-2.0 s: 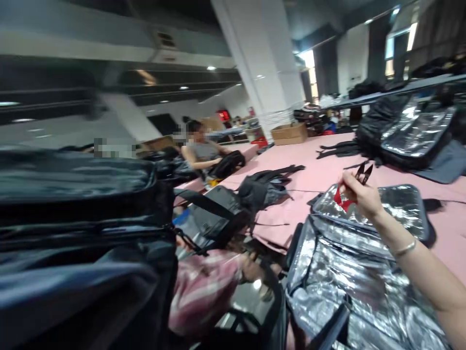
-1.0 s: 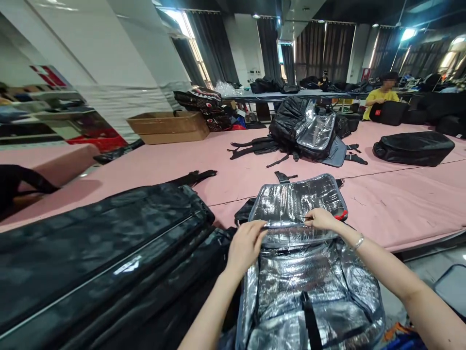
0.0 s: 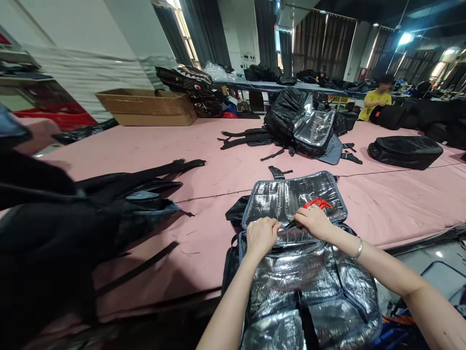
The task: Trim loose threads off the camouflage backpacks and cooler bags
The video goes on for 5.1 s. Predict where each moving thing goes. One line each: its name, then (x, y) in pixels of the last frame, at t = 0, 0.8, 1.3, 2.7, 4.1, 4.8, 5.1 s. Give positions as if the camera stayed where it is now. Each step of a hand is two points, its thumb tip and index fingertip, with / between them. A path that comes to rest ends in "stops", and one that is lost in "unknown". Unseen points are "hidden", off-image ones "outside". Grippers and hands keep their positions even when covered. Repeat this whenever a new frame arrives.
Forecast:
foil-lined cooler backpack: (304, 264) (304, 272) (299, 280) (302, 271) (303, 267) (306, 265) (308, 265)
thread snips with red ribbon: (297, 222) (314, 232) (305, 256) (323, 222) (319, 218) (346, 216) (343, 218)
left hand: (278, 223)/(277, 229) (278, 240)/(284, 240) (277, 258)/(283, 258) (300, 229)/(298, 237) (299, 229)/(299, 234) (321, 236)/(318, 234) (321, 236)/(320, 237)
right hand: (296, 220)/(297, 220) (312, 235)/(310, 225) (301, 262)/(305, 257) (316, 227)/(323, 229) (317, 226)/(315, 225) (343, 221)/(335, 222) (339, 225)/(334, 226)

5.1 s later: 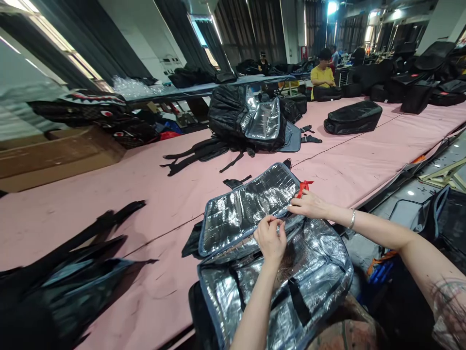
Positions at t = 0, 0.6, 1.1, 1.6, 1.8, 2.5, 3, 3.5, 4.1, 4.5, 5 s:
foil-lined cooler backpack: (271, 255) (270, 255) (267, 257) (266, 257) (264, 256) (265, 256) (267, 259) (274, 254) (268, 252) (266, 251) (260, 259)
thread snips with red ribbon: (297, 200) (300, 209) (292, 228) (296, 223) (294, 223) (295, 224) (286, 226) (340, 221) (343, 233) (345, 231) (353, 245)
left hand: (282, 224)/(282, 225) (275, 225)/(275, 225) (269, 237)/(274, 234) (270, 237)/(274, 236) (273, 228)/(274, 223) (268, 219)/(269, 222) (267, 226)/(269, 231) outside outside outside unknown
right hand: (294, 207)/(292, 210) (297, 212)/(295, 208) (290, 233)/(291, 223) (292, 226)/(294, 220) (290, 225)/(294, 226) (291, 226)/(292, 222) (283, 229)/(283, 226) (340, 226)/(338, 220) (335, 234)/(339, 231) (337, 233)/(339, 231) (345, 256)/(350, 249)

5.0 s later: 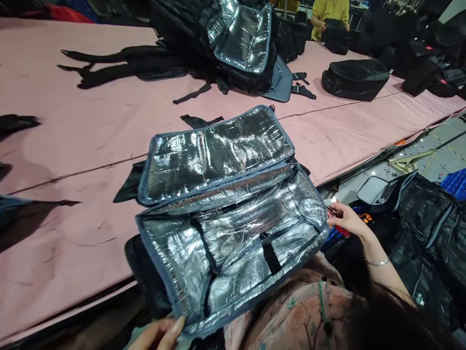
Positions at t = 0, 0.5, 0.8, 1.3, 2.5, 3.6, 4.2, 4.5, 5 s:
foil-lined cooler backpack: (229, 216) (235, 216) (241, 214) (245, 222) (251, 234) (251, 227) (252, 231) (242, 230) (251, 223)
thread snips with red ribbon: (335, 212) (336, 215) (334, 215) (321, 201) (228, 200) (226, 174) (217, 188) (230, 182) (235, 183)
right hand: (326, 221)/(330, 216) (327, 223)/(330, 220) (327, 223)/(330, 221) (313, 204)/(314, 203) (233, 197)/(222, 199) (218, 180)/(216, 179) (217, 192)/(205, 194) (223, 187)/(220, 177) (243, 182)/(226, 181)

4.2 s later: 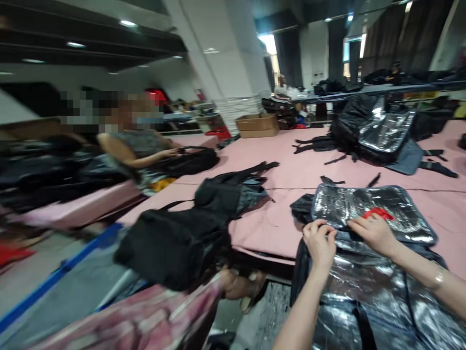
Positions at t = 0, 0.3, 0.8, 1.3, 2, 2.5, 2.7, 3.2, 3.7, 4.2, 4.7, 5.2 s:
foil-lined cooler backpack: (375, 272) (368, 265) (369, 265) (371, 266) (373, 264) (369, 265) (369, 265) (369, 262) (372, 260) (374, 261) (370, 257) (366, 258)
thread snips with red ribbon: (357, 225) (365, 224) (363, 226) (356, 219) (358, 219) (359, 213) (361, 212) (364, 212) (388, 220) (400, 218) (399, 237) (388, 245)
left hand: (332, 231)/(334, 233) (310, 222)/(311, 227) (332, 214)/(332, 213) (331, 209)/(331, 215) (331, 207)/(332, 219) (344, 224)/(345, 219) (349, 224)/(350, 220) (360, 234)/(360, 236) (361, 233)/(361, 235) (363, 229)/(360, 231) (360, 234)/(364, 234) (358, 239)/(369, 238)
right hand: (357, 227)/(348, 224) (361, 226)/(359, 218) (369, 228)/(357, 222) (353, 220)/(354, 219) (354, 219)/(355, 216) (354, 215)/(356, 217) (353, 215)/(357, 217) (357, 214)/(359, 213) (387, 223)/(379, 223) (398, 222)/(394, 218) (384, 231)/(383, 239) (380, 241)/(379, 243)

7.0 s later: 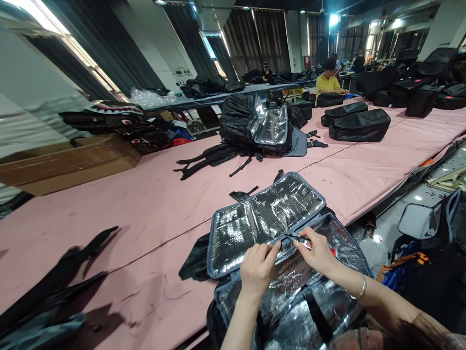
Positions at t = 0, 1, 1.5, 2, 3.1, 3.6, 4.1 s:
foil-lined cooler backpack: (285, 262) (287, 262) (282, 260) (286, 260) (287, 254) (287, 250) (263, 241)
thread snips with red ribbon: (299, 239) (297, 244) (302, 239) (328, 196) (326, 196) (324, 198) (326, 176)
left hand: (277, 249)/(280, 244) (277, 250)/(280, 247) (277, 250)/(280, 246) (275, 252)/(278, 248) (220, 253)/(216, 254) (220, 242)/(219, 239) (207, 269)/(193, 256)
right hand: (298, 244)/(299, 240) (295, 247)/(294, 244) (301, 241)/(300, 239) (323, 197)/(326, 199) (321, 199)/(322, 202) (318, 195)/(323, 204) (314, 178)/(314, 180)

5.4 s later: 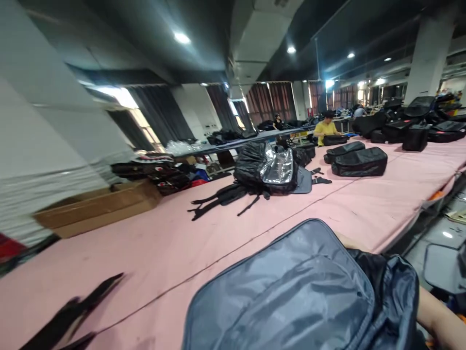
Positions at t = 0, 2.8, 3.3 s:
foil-lined cooler backpack: hidden (248, 300) (235, 292)
thread snips with red ribbon: hidden (350, 271) (354, 293)

